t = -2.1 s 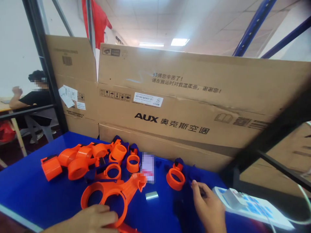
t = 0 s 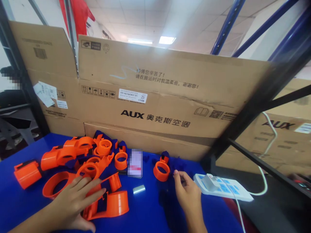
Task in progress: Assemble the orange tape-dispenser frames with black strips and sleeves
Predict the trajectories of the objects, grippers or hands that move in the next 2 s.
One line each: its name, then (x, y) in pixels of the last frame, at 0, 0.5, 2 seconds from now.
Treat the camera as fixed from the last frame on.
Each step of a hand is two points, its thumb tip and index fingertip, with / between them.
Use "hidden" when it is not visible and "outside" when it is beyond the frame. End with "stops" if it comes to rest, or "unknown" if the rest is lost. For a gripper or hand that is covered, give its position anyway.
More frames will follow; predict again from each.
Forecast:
orange tape-dispenser frame: (111, 206) (114, 197) (114, 197)
orange tape-dispenser frame: (100, 194) (98, 195) (95, 185)
left hand: (91, 222)/(103, 191) (88, 223)/(99, 190) (130, 192)/(136, 174)

